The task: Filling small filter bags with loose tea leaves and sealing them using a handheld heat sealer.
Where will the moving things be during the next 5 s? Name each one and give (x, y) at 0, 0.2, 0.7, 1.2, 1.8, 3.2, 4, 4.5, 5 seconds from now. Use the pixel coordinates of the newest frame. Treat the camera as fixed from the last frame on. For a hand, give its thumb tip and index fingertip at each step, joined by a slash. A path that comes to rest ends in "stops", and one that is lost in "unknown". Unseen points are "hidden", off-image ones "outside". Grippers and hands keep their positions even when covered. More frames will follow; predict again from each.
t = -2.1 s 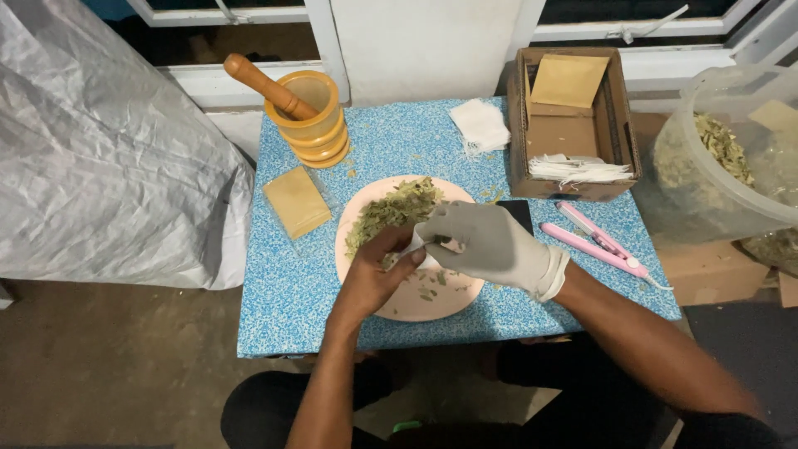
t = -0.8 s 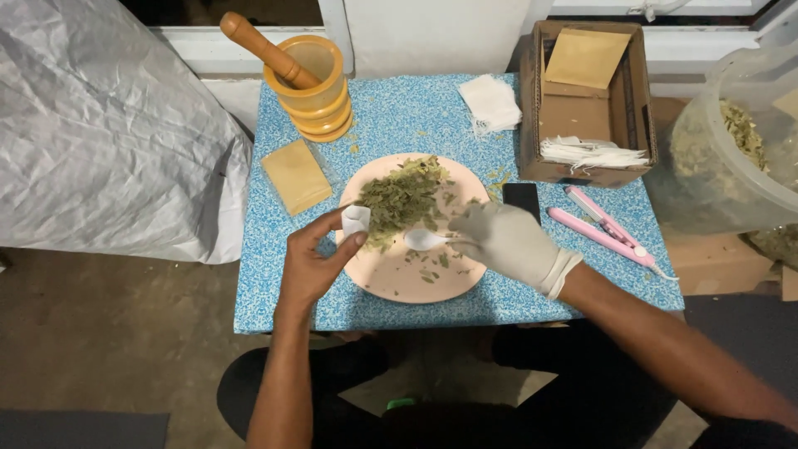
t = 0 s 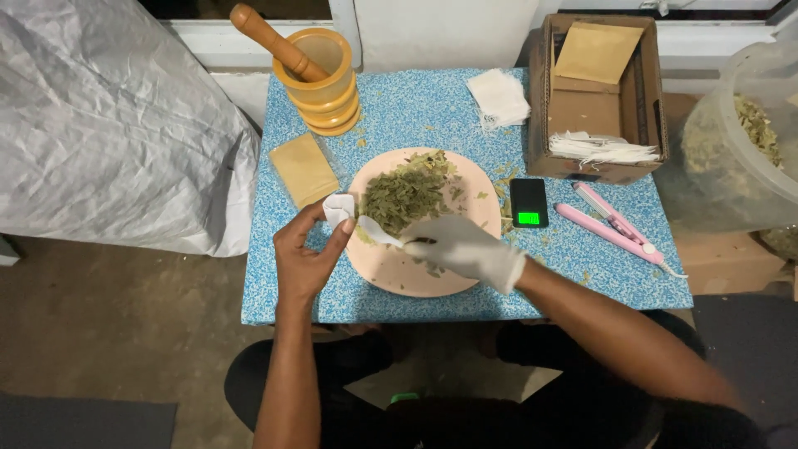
small white filter bag: (338, 210) (337, 211) (344, 217) (353, 213) (360, 216) (383, 233) stops
white plastic spoon: (383, 236) (373, 244) (429, 239) (400, 245) (486, 228) (432, 198) (404, 199) (406, 192) (449, 248)
left hand: (351, 220)/(342, 199) (350, 221)/(341, 199) (355, 227)/(346, 204) (363, 223)/(353, 200) (370, 226)/(355, 205) (397, 238)/(381, 223) (391, 240)/(360, 198) (392, 241)/(371, 209) (391, 238)/(370, 202)
right hand: (406, 247)/(403, 248) (392, 253)/(390, 263) (439, 249)/(445, 245) (412, 250)/(437, 266) (503, 224)/(518, 224) (455, 191)/(449, 192) (437, 208)/(442, 207) (437, 200)/(436, 192) (465, 240)/(468, 240)

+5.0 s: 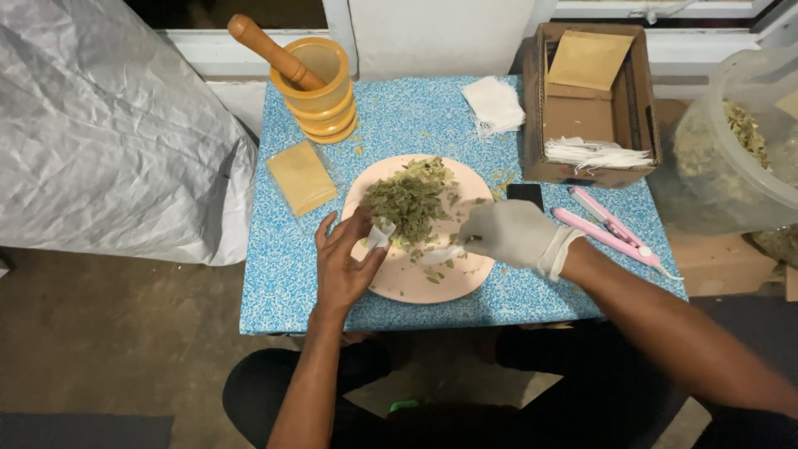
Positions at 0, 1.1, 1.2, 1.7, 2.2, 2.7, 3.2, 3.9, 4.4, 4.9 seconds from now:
small white filter bag: (379, 234) (378, 236) (377, 236) (384, 222) (379, 227) (379, 235) (376, 233) (358, 228) (371, 233) (382, 233)
white plastic spoon: (448, 253) (447, 194) (447, 193) (441, 182) (417, 198) (396, 205) (399, 161) (416, 236) (427, 220) (427, 211)
left hand: (389, 244)/(369, 209) (386, 245)/(373, 216) (385, 244)/(373, 216) (392, 229)/(377, 203) (391, 232)/(377, 204) (400, 237)/(381, 200) (394, 230)/(379, 200) (386, 221)/(376, 214) (396, 228)/(385, 214) (399, 230)/(392, 215)
right hand: (462, 245)/(465, 245) (475, 194)/(474, 193) (474, 186)/(475, 192) (468, 170)/(474, 175) (447, 175)/(456, 185) (420, 168)/(432, 186) (428, 166)/(423, 166) (433, 230)/(435, 229) (448, 216)/(444, 208) (452, 199)/(442, 192)

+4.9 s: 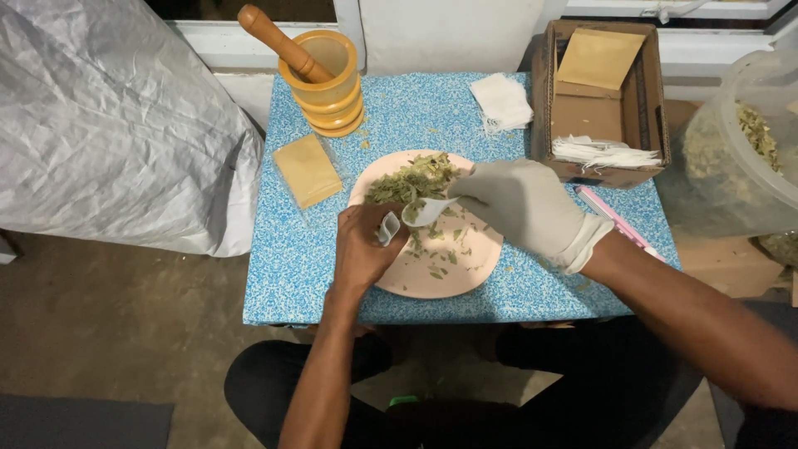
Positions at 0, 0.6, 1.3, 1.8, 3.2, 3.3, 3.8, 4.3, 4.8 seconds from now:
small white filter bag: (388, 228) (394, 223) (367, 216) (358, 217) (368, 226) (371, 226) (386, 225) (390, 223) (379, 222)
white plastic spoon: (434, 207) (413, 201) (444, 209) (409, 243) (434, 213) (437, 208) (424, 209) (407, 210) (441, 197)
left hand: (405, 225)/(399, 210) (417, 218)/(398, 223) (387, 216)/(381, 196) (378, 213)/(374, 193) (389, 220)/(381, 202) (388, 223)/(382, 204) (403, 231)/(394, 203) (410, 223)/(398, 200) (401, 227)/(392, 197)
right hand: (460, 195)/(449, 188) (459, 185)/(472, 197) (470, 195)/(463, 198) (424, 238)/(427, 234) (455, 212)/(453, 206) (460, 206)/(455, 200) (443, 197)/(448, 198) (437, 199)/(456, 220) (468, 193)/(468, 196)

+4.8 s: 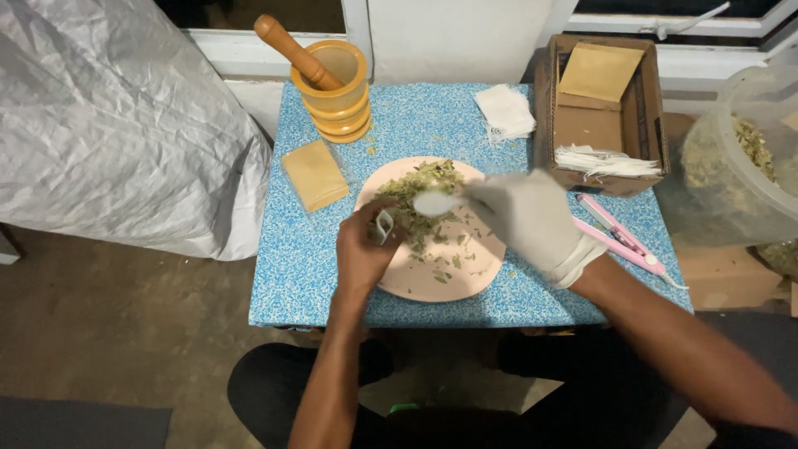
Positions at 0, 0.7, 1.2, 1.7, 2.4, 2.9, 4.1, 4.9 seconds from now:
small white filter bag: (383, 226) (396, 224) (413, 221) (417, 215) (415, 218) (428, 218) stops
white plastic spoon: (444, 202) (429, 255) stops
left hand: (405, 231)/(396, 202) (421, 217)/(409, 184) (436, 229)/(397, 173) (423, 219)/(411, 207) (417, 216)/(409, 211) (425, 221)/(414, 199) (421, 227)/(413, 210) (410, 224)/(409, 217)
right hand: (470, 198)/(470, 200) (410, 244)/(412, 214) (419, 234)/(418, 221) (430, 225)/(431, 200) (418, 225)/(430, 202) (437, 217)/(429, 206) (445, 218)/(436, 194) (434, 215)/(437, 203)

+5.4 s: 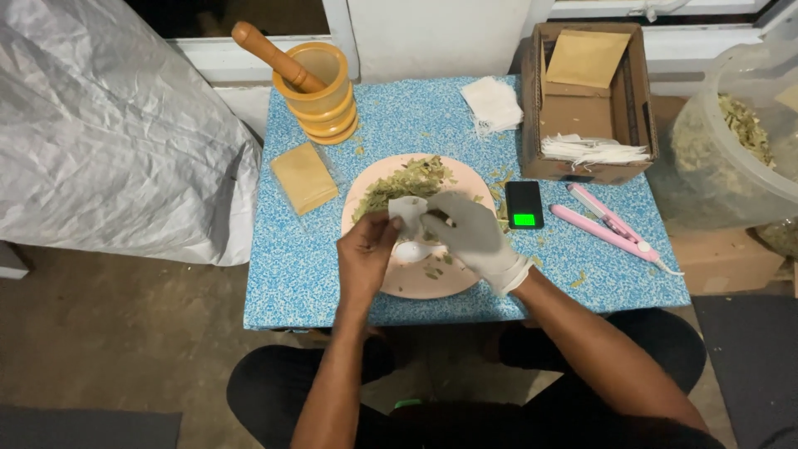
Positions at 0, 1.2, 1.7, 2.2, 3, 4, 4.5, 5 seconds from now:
small white filter bag: (407, 215) (364, 226) (366, 235) (367, 236) (389, 237) stops
white plastic spoon: (416, 251) (417, 240) (416, 224) (428, 226) (426, 221) (453, 194) (442, 199) (449, 197)
left hand: (400, 220)/(400, 213) (377, 234)/(355, 206) (374, 244)/(367, 211) (375, 244)/(369, 222) (399, 248)/(391, 215) (406, 243)/(389, 206) (401, 245)/(390, 213) (400, 246)/(386, 219)
right hand: (425, 214)/(422, 209) (429, 241)/(451, 245) (432, 220)/(444, 235) (444, 223)/(443, 214) (461, 217)/(453, 208) (481, 196)/(493, 208) (461, 195)/(463, 197) (471, 196)/(463, 192)

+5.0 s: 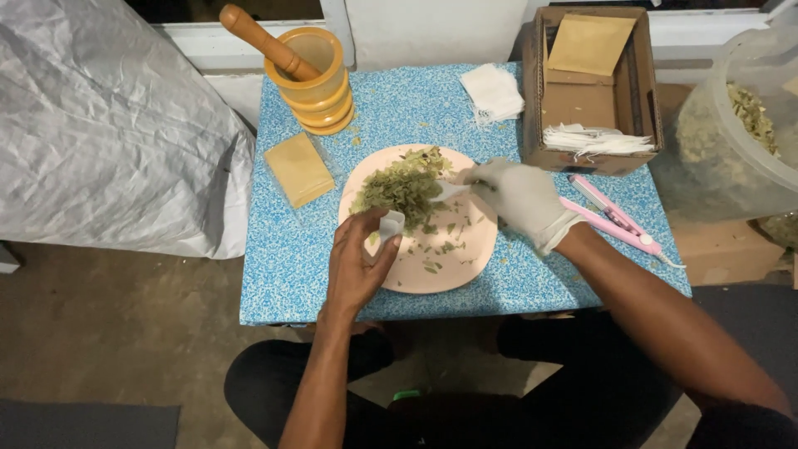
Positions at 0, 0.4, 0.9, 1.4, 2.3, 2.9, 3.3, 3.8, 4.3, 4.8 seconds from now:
small white filter bag: (390, 227) (391, 226) (394, 228) (386, 221) (395, 212) (402, 209) (407, 205) (399, 202) (409, 206) (415, 200)
white plastic spoon: (450, 188) (449, 184) (423, 206) (430, 191) (413, 245) stops
left hand: (400, 238)/(385, 211) (402, 237)/(389, 205) (408, 239)/(392, 196) (396, 237)/(374, 197) (409, 225)/(383, 188) (390, 215)/(387, 208) (402, 218)/(397, 212) (406, 218)/(395, 218) (418, 225)/(391, 189) (411, 226)/(382, 180)
right hand: (472, 187)/(465, 182) (482, 180)/(468, 179) (451, 191)/(455, 191) (462, 191)/(462, 190) (405, 225)/(408, 216) (413, 205)/(414, 194) (430, 196)/(427, 189) (420, 206)/(432, 177) (420, 213)/(418, 205) (420, 200)/(427, 194)

